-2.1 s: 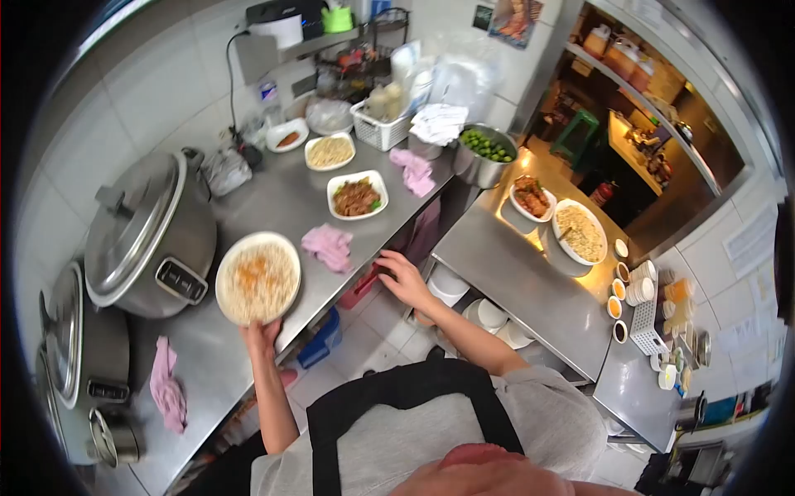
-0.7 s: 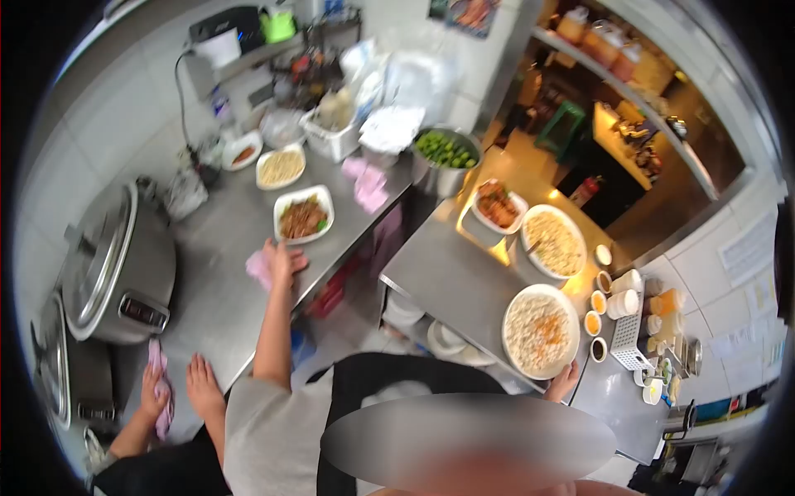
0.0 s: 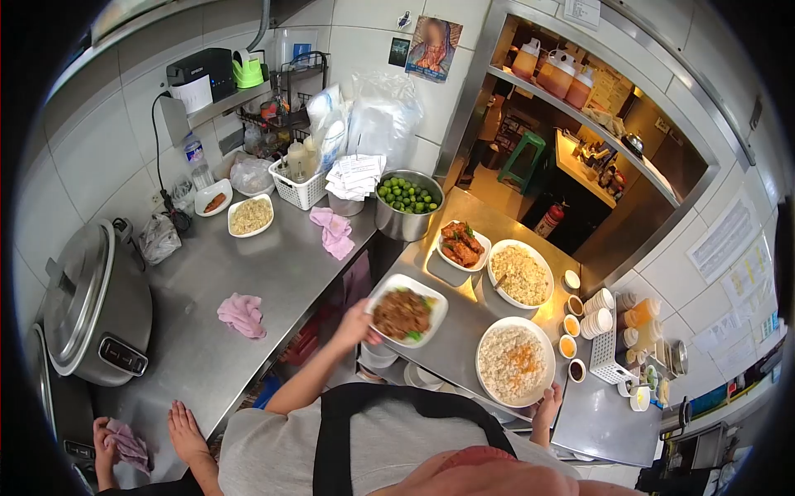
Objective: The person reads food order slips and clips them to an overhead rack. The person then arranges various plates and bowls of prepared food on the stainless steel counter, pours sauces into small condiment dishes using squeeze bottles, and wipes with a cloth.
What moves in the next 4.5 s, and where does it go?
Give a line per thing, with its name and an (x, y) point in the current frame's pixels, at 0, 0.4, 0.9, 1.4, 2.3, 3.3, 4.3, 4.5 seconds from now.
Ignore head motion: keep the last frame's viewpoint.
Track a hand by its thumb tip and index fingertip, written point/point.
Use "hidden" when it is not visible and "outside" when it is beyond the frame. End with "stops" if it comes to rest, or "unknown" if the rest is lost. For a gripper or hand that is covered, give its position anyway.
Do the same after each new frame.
square white dish of beef and broccoli: (405, 312) (454, 321) stops
left hand: (367, 315)/(375, 299) (424, 326)/(425, 308) (397, 321)/(390, 309) (318, 347)/(314, 338) (298, 389)/(288, 379) outside outside outside
right hand: (550, 388)/(551, 380) (548, 389)/(549, 382) (548, 392)/(548, 400) (533, 324)/(536, 315) (470, 284)/(457, 268) outside outside outside

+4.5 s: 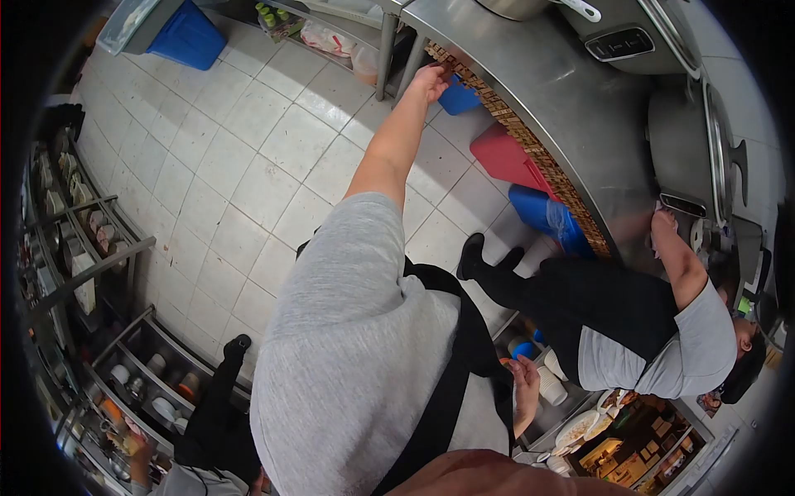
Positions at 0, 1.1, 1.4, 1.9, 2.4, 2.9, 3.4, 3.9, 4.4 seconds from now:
serving spoon with brown handle: (445, 69) (568, 406) (570, 450) (585, 436) stops
left hand: (443, 67)/(439, 61) (517, 422)/(522, 423) (576, 450)/(578, 451) (589, 441)/(591, 442) (559, 463)/(566, 461) (538, 457)/(541, 453) (541, 450)/(543, 442) (556, 447)/(560, 441) (520, 483)/(530, 488)
right hand: (517, 364)/(518, 357) (444, 444)/(447, 439) (443, 451)/(445, 449) (473, 472)/(472, 470) (519, 474)/(521, 472) (540, 469)/(546, 468) (577, 442)/(578, 441) (573, 456)/(577, 456) (539, 475)/(546, 466)

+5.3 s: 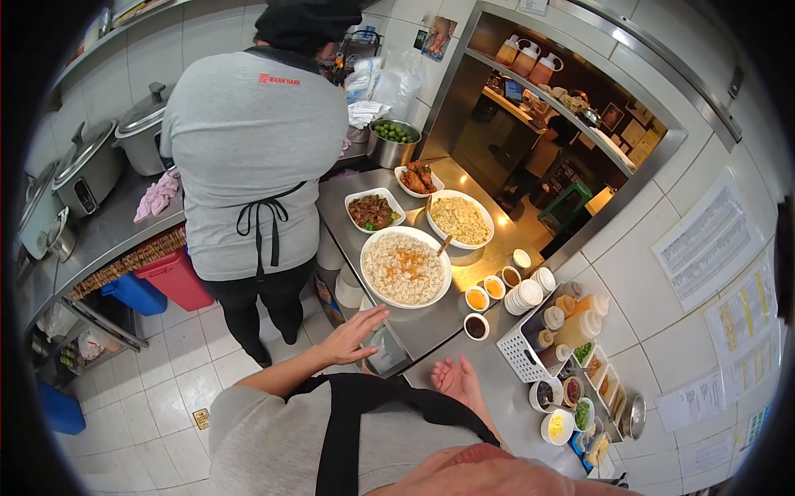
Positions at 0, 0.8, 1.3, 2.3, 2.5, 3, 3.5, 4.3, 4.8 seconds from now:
left hand: (378, 352)/(387, 314) (368, 337)/(372, 298) (363, 339)/(363, 299) (337, 350)/(327, 314) (348, 346)/(344, 315) (379, 336)/(387, 313) (367, 318)/(371, 290) (323, 362)/(321, 362) (309, 369)/(315, 376)
right hand: (466, 353)/(446, 360) (466, 364)/(453, 372) (464, 363)/(451, 371) (456, 346)/(444, 350) (442, 347)/(438, 352) (524, 296)/(524, 294) (526, 297)/(525, 296) (450, 337)/(464, 317) (441, 362)/(461, 342)

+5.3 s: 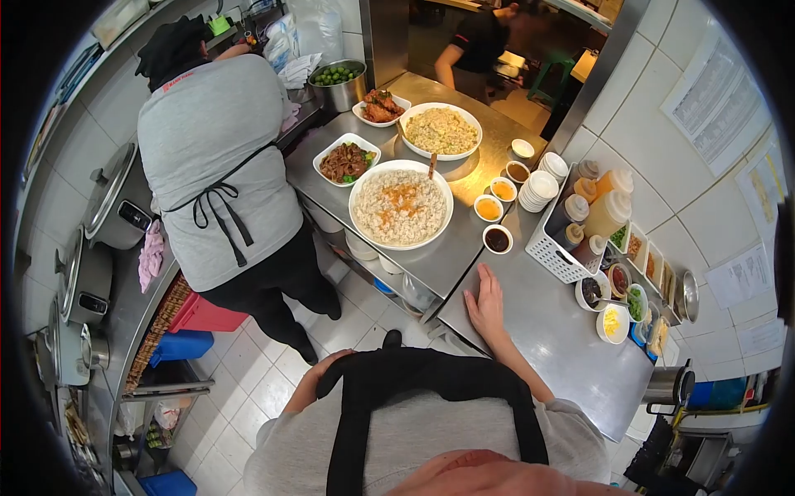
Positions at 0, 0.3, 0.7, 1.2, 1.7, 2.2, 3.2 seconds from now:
left hand: (350, 354)/(359, 355) (349, 351)/(359, 355) (346, 347)/(357, 352) (340, 343)/(353, 350) (341, 338)/(350, 348) (342, 334)/(351, 344) (479, 315)/(489, 307)

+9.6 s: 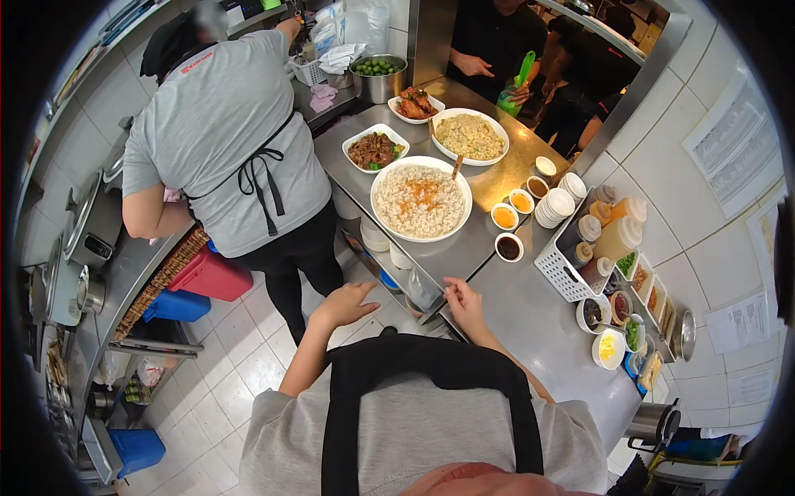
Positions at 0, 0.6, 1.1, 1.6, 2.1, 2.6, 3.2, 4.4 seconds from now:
left hand: (379, 306)/(375, 284) (387, 307)/(383, 285) (392, 309)/(388, 285) (409, 322)/(403, 297) (345, 289)/(337, 261) (243, 190)/(234, 164) (245, 173)/(231, 144) (378, 211)/(371, 191)
right hand: (448, 290)/(447, 280) (448, 290)/(448, 280) (449, 289)/(447, 281) (451, 289)/(448, 280) (452, 289)/(449, 280) (457, 276)/(453, 271) (461, 226)/(460, 224) (458, 223)/(468, 215)

